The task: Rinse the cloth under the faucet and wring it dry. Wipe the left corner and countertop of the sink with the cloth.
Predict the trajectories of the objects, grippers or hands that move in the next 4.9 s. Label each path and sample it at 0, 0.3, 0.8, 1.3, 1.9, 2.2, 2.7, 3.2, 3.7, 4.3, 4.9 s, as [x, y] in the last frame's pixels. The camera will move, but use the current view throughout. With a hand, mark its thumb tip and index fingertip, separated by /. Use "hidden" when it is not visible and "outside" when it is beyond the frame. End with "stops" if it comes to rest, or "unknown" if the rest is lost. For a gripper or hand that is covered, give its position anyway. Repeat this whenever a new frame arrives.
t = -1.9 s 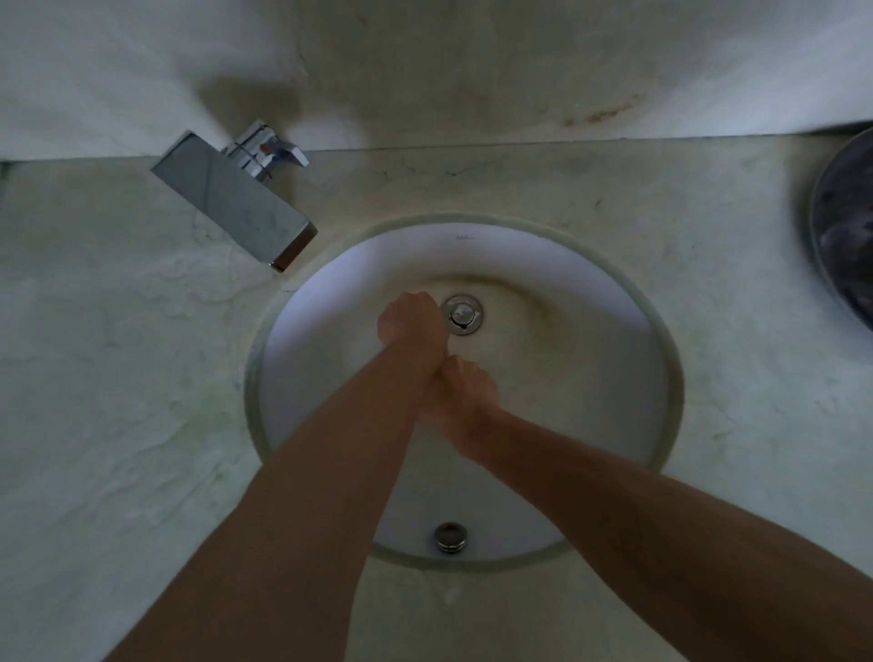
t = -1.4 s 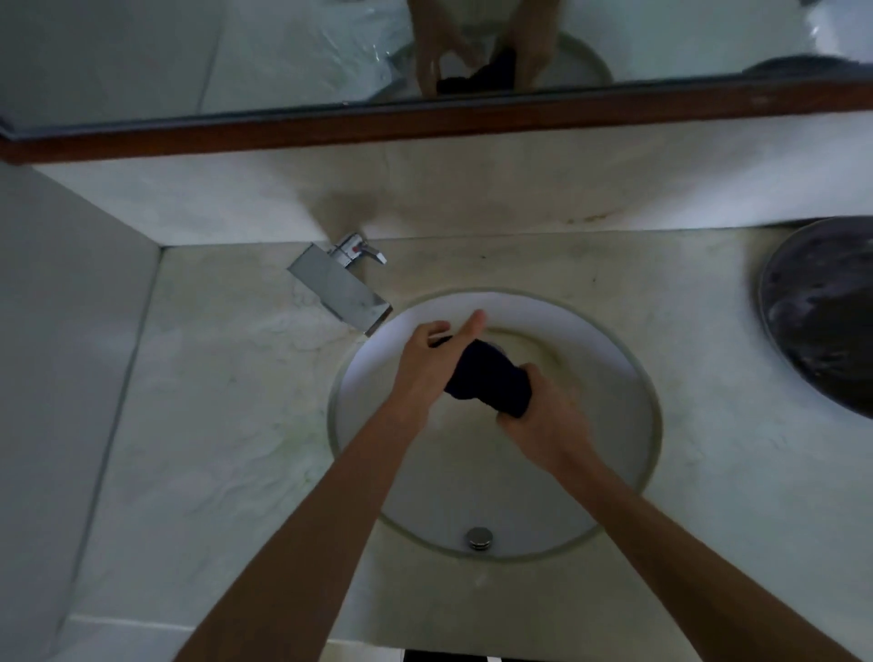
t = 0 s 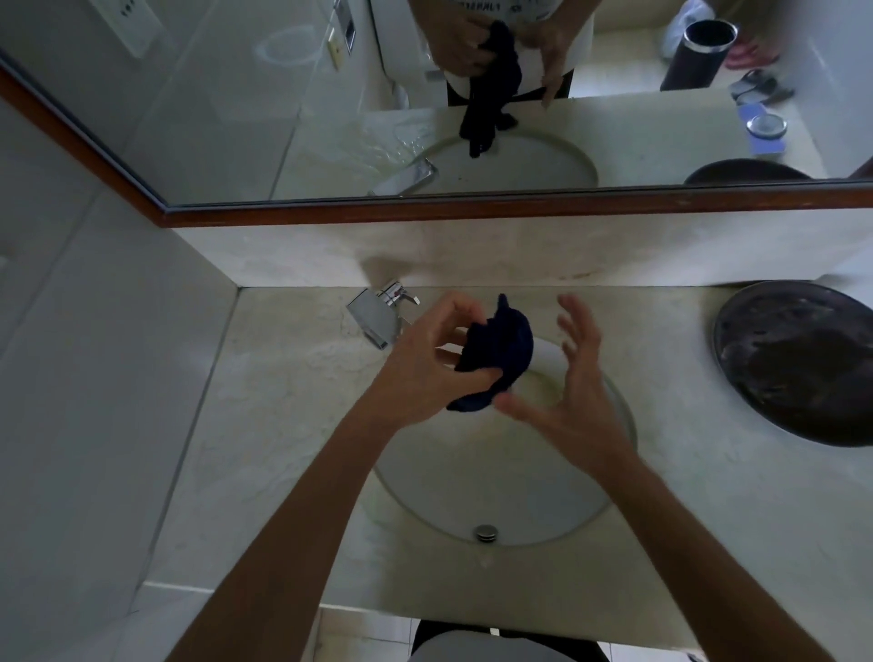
dark blue cloth: [496, 352] [492, 366] [497, 392] [485, 364] [424, 403] [343, 392] [245, 328] [277, 310] [283, 315] [261, 396] [245, 445]
left hand: [497, 371]/[486, 322] [480, 355]/[467, 312] [482, 382]/[467, 350] [491, 344]/[482, 357] [388, 374]/[351, 342] [313, 373]/[317, 348] [210, 307]/[211, 319] [282, 304]/[272, 289] [289, 322]/[290, 295] [265, 403]/[259, 372] [244, 461]/[234, 423]
right hand: [489, 402]/[553, 303] [504, 364]/[502, 334] [510, 343]/[512, 340] [488, 402]/[496, 331] [431, 417]/[418, 385] [336, 400]/[336, 381] [257, 319]/[272, 309] [329, 288]/[329, 279] [358, 312]/[356, 300] [353, 310]/[358, 304] [351, 309]/[354, 300]

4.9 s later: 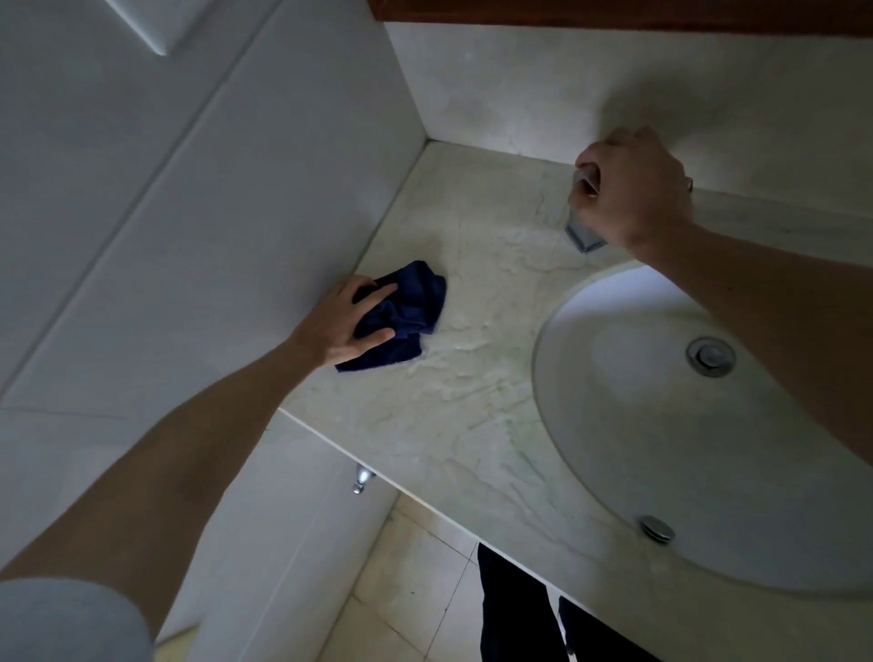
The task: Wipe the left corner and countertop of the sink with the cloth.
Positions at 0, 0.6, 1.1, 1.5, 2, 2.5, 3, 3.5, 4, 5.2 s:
dark blue cloth: [396, 314] [390, 364] [484, 437] [724, 421] [358, 333] [382, 391] [653, 462] [481, 358] [484, 167] [521, 330]
left hand: [392, 330]/[389, 287] [398, 380]/[364, 343] [506, 451]/[458, 428] [713, 450]/[693, 403] [346, 348]/[351, 338] [389, 427]/[364, 401] [665, 517]/[637, 453] [490, 352]/[507, 360] [468, 183]/[477, 171] [519, 362]/[514, 322]

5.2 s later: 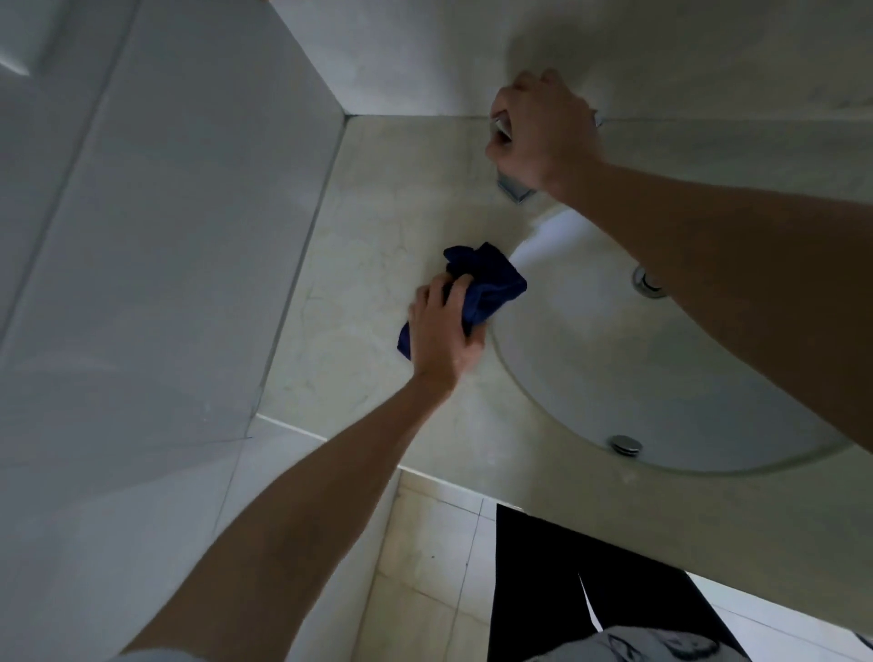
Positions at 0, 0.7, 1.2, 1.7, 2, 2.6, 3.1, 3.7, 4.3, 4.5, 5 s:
dark blue cloth: [473, 291] [471, 263] [375, 338] [639, 354] [573, 314] [424, 264] [416, 252] [441, 246] [345, 145] [384, 156] [413, 213]
left hand: [477, 322]/[465, 284] [452, 277]/[443, 256] [380, 366]/[360, 332] [637, 394]/[610, 353] [562, 293]/[570, 279] [387, 238]/[413, 224] [361, 242]/[362, 241] [419, 237]/[396, 234] [337, 174]/[327, 165] [370, 203]/[359, 189] [422, 218]/[384, 195]

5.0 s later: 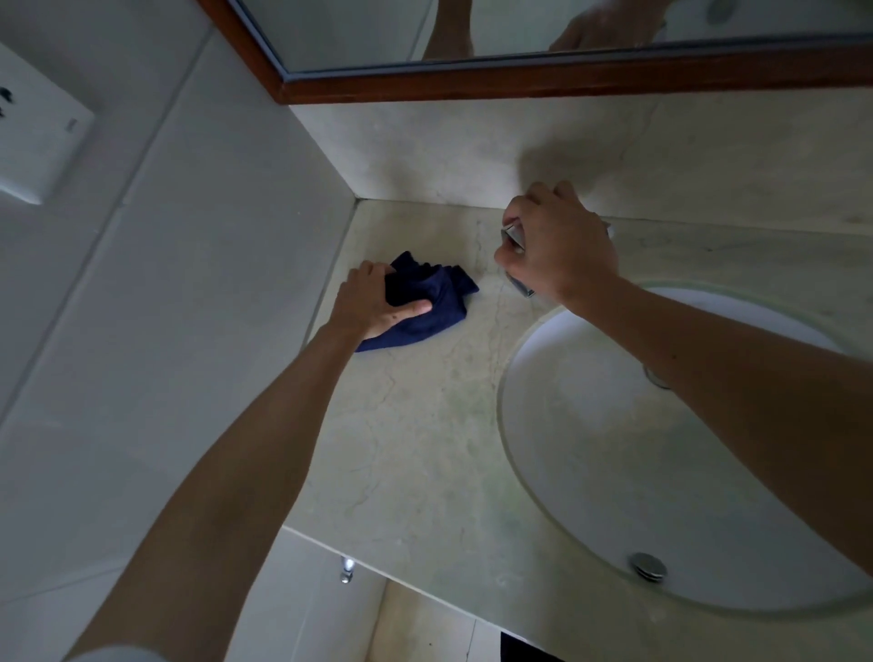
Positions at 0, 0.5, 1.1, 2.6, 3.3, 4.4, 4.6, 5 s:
dark blue cloth: [420, 299] [413, 255] [413, 222] [492, 485] [431, 278] [476, 349] [527, 415] [449, 341]
left hand: [430, 307]/[392, 279] [412, 265]/[380, 259] [392, 240]/[389, 210] [517, 500]/[487, 512] [434, 291]/[409, 300] [471, 378]/[443, 353] [520, 447]/[496, 429] [451, 357]/[425, 363]

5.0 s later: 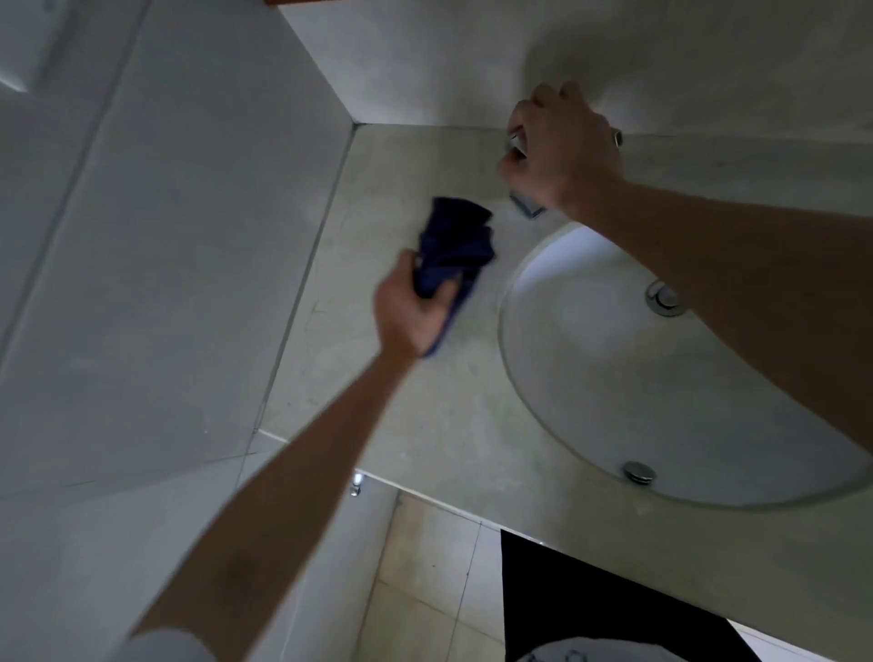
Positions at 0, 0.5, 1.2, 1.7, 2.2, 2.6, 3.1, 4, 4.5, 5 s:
dark blue cloth: [452, 259] [396, 315] [532, 356] [450, 443] [735, 436] [455, 292] [474, 161] [516, 254] [524, 265] [532, 275]
left hand: [453, 275]/[428, 282] [409, 329]/[390, 308] [546, 368]/[516, 384] [466, 449]/[432, 453] [754, 462]/[705, 452] [462, 297]/[434, 305] [475, 177]/[456, 174] [519, 263]/[504, 277] unknown
right hand: [513, 149]/[521, 129] [512, 151]/[522, 129] [514, 154]/[524, 130] [520, 156]/[520, 135] [531, 158]/[526, 138] [529, 163]/[527, 146] [522, 159]/[522, 135] stops

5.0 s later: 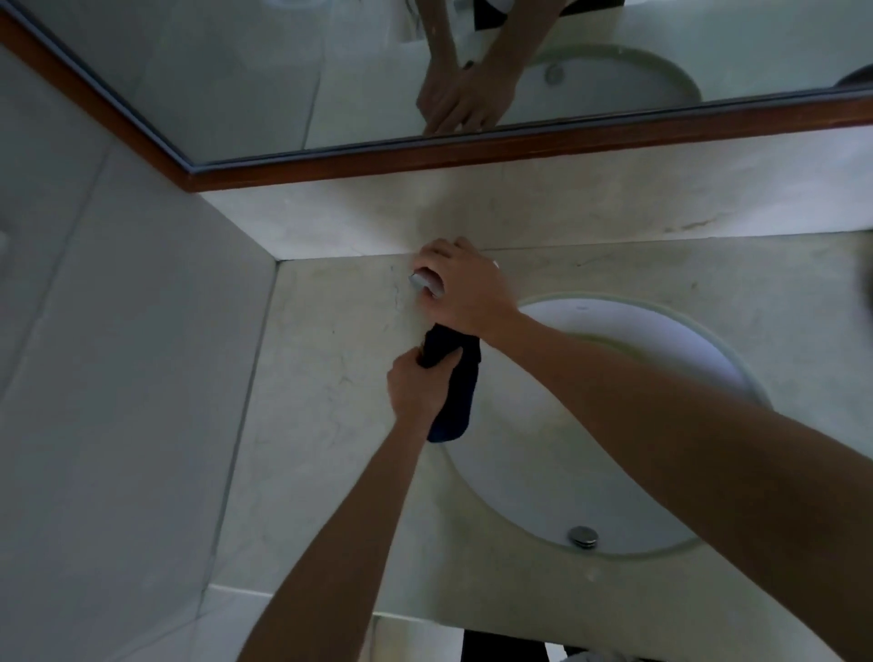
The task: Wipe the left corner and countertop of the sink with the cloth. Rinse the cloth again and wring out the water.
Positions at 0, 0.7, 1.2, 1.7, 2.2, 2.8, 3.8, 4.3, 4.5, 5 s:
dark blue cloth: [453, 378] [475, 377] [518, 337] [501, 356] [488, 363] [503, 367] [509, 365] [501, 362] [512, 363] hidden
left hand: [455, 349]/[438, 374] [489, 361]/[480, 351] [514, 352]/[508, 329] [524, 352]/[496, 334] [500, 331]/[476, 328] [513, 333]/[504, 320] [531, 343]/[495, 339] [522, 348]/[515, 341] [534, 350]/[521, 340] unknown
right hand: [424, 292]/[420, 275] [487, 271]/[483, 255] [539, 281]/[530, 285] [513, 315]/[493, 330] [505, 338]/[487, 347] [513, 359]/[495, 362] [520, 276]/[509, 259] [507, 281]/[495, 263] [537, 296]/[525, 286] unknown

